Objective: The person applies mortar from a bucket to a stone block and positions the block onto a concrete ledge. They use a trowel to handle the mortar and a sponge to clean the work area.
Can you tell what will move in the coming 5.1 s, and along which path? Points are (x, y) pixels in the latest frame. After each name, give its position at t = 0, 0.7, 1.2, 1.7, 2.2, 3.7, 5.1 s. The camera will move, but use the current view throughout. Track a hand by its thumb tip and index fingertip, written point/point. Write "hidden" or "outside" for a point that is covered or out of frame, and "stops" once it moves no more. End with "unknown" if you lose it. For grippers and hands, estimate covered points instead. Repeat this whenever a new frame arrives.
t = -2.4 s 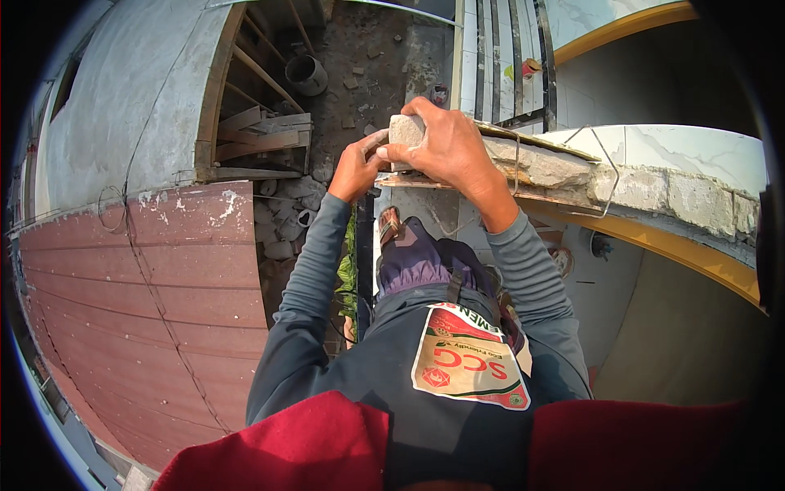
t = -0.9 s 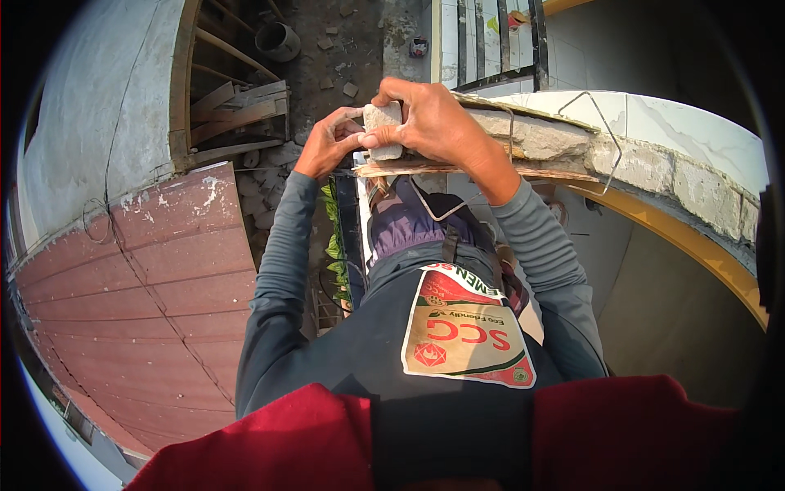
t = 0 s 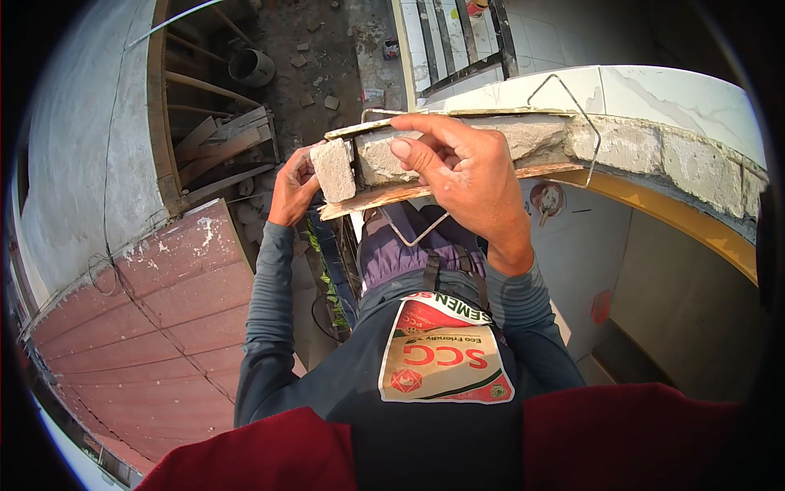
pale rectangular stone block: (334, 171) (354, 158) (361, 149) (343, 159) (333, 130) (301, 118) (297, 127)
left hand: (331, 170)/(327, 143) (333, 158)/(339, 136) (339, 170)/(339, 131) (341, 169)/(332, 128) (282, 171)/(291, 142) (295, 146)/(264, 106) (243, 156)/(241, 123)
right hand: (396, 149)/(399, 125) (344, 176)/(346, 136) (358, 162)/(361, 124) (345, 164)/(357, 119) (386, 150)/(388, 89) (352, 136)/(358, 79) (346, 86)/(351, 89)

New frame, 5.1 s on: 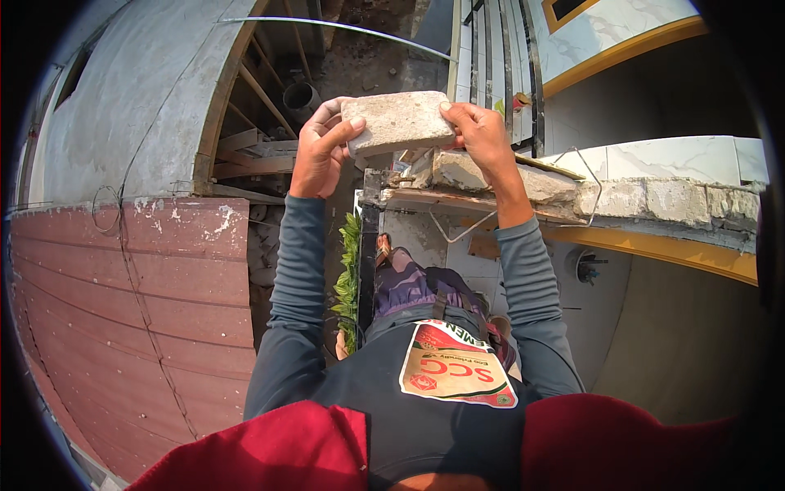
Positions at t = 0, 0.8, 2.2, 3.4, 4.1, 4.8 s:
pale rectangular stone block: (397, 122) (405, 107) (413, 162) (412, 167) (422, 170) (422, 168)
left hand: (356, 119)/(356, 101) (434, 150)/(390, 75) (394, 177)/(396, 154) (391, 183)/(394, 154) (396, 183)/(407, 153) (395, 185)/(406, 155)
right hand: (443, 106)/(438, 114) (434, 114)/(425, 123) (405, 161)/(422, 141) (420, 147)/(414, 142) (420, 159)/(433, 143) (418, 157)/(428, 143)

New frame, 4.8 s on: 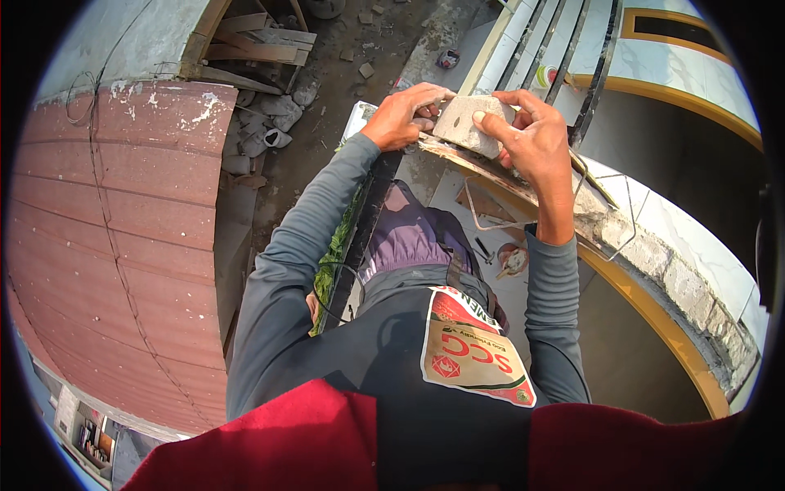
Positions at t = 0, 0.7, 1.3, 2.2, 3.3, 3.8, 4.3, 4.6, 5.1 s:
pale rectangular stone block: (471, 124) (465, 127) (459, 127) (474, 120) (598, 188) (589, 284) (486, 271) (450, 265) (424, 255)
left hand: (426, 125)/(452, 98) (430, 127)/(448, 101) (420, 123)/(438, 98) (429, 126)/(452, 95) (595, 186)/(605, 120) (595, 311)/(616, 247) (501, 267)/(493, 255) (467, 257)/(452, 248) (440, 243)/(422, 238)
right hand: (483, 117)/(494, 102) (470, 126)/(491, 102) (467, 124)/(479, 100) (482, 116)/(495, 97) (593, 233)/(605, 197) (550, 309)/(572, 299) (468, 283)/(467, 283) (432, 273)/(431, 274) (439, 266)/(436, 265)

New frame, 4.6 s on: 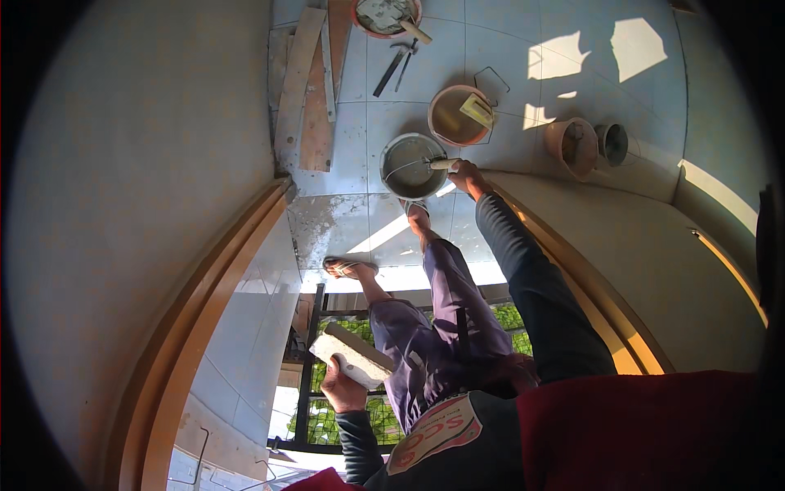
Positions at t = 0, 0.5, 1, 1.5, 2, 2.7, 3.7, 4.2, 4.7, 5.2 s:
pale rectangular stone block: (352, 356) (369, 348) (386, 351) (355, 348) (368, 348) (400, 353) (405, 354) (409, 353) (405, 337) (332, 176)
pointed trowel with wooden handle: (430, 163) (432, 161) (438, 164) (438, 164) (426, 174) (428, 176) (440, 177) (437, 182) (427, 185) (437, 181)
left hand: (327, 362)/(336, 343) (342, 335)/(353, 325) (356, 335)/(371, 326) (335, 327)/(350, 322) (354, 327)/(363, 320) (374, 344)/(384, 335) (379, 345)/(390, 336) (385, 345)/(394, 335) (382, 328)/(387, 319) (328, 160)/(323, 163)
right hand: (446, 177)/(452, 167) (439, 148)/(441, 149) (446, 109)/(452, 110) (476, 169)/(480, 170) (430, 183)/(442, 185) (432, 191)/(437, 187) (444, 198)/(451, 188) (435, 202)/(449, 199) (431, 205)/(443, 202) (444, 211)/(453, 214)

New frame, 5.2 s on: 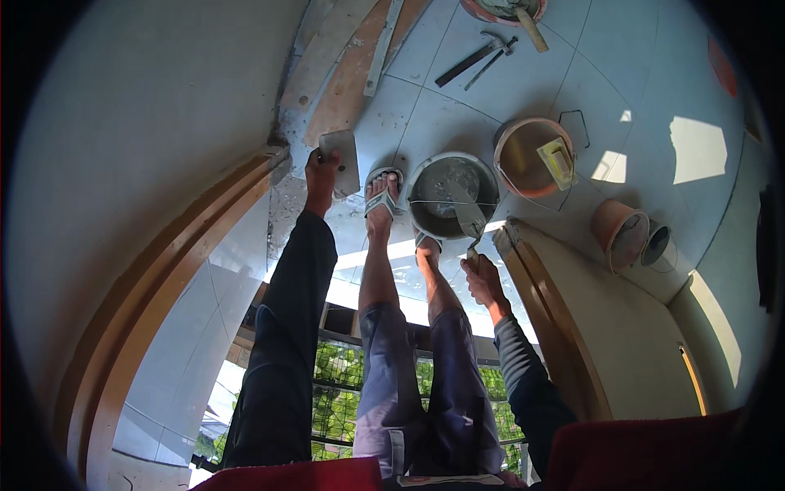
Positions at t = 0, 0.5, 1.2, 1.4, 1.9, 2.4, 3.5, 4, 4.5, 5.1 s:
pale rectangular stone block: (340, 162) (315, 113) hidden hidden hidden (337, 106) stops
pointed trowel with wooden handle: (471, 225) (452, 227) (442, 225) (437, 229) (452, 233) (493, 219) (459, 231) (454, 244) (466, 214) (462, 223)
square-bladed scraper trowel with wooden handle: (518, 11) (518, 11) (529, 3) outside (514, 42) (430, 252) (449, 220) (453, 219) (466, 215) (473, 214)
left hand: (343, 148)/(335, 147) (314, 102)/(303, 98) (530, 22)/(522, 23) (503, 16)/(499, 16) (457, 101)/(444, 99) (398, 336)/(387, 326) (431, 250)/(424, 247) (433, 246)/(425, 246) (445, 231)/(438, 237) (446, 233)/(438, 239)
right hand: (464, 261)/(473, 267) (441, 263)/(449, 265) (420, 263)/(428, 265) (417, 268)/(419, 264) (437, 263)/(438, 271) (483, 248)/(486, 255) (461, 261)/(469, 261) (460, 265)/(466, 263) (460, 244)/(464, 250) (459, 249)/(465, 252)

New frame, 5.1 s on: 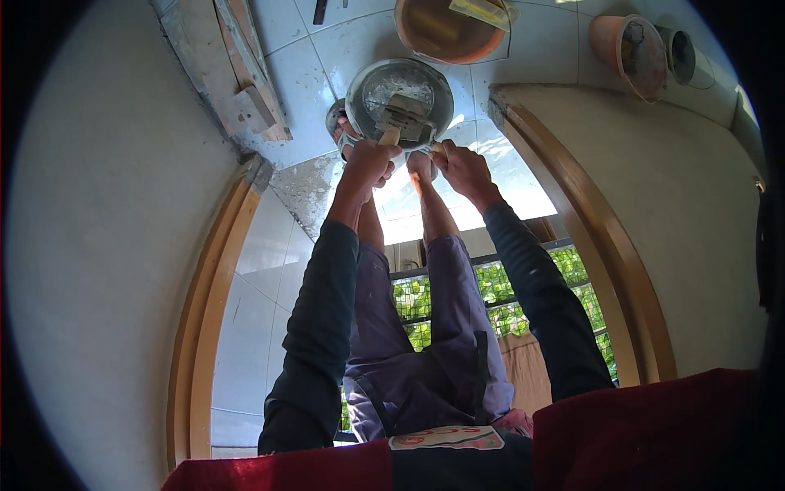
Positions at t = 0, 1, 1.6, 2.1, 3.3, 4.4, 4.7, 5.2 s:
pointed trowel with wooden handle: (424, 125) (424, 133) (429, 140) (434, 131) (414, 142) (413, 139) (412, 139) (409, 155)
square-bladed scraper trowel with wooden handle: (399, 120) (390, 132) (396, 128) (385, 116) (382, 116) (383, 132) stops
left hand: (397, 150)/(391, 161) (394, 169)/(390, 172) (397, 173)/(383, 164) (389, 164)/(382, 170) (394, 168)/(378, 161) (354, 172)/(380, 176) (349, 180)/(374, 181) (346, 177)/(374, 180)
right hand: (433, 153)/(446, 151) (428, 166)/(442, 162) (434, 160)/(445, 156) (442, 169)/(441, 188) (426, 176)/(427, 198) (420, 177)/(428, 172) (420, 179)/(429, 169) (421, 196)/(429, 181)

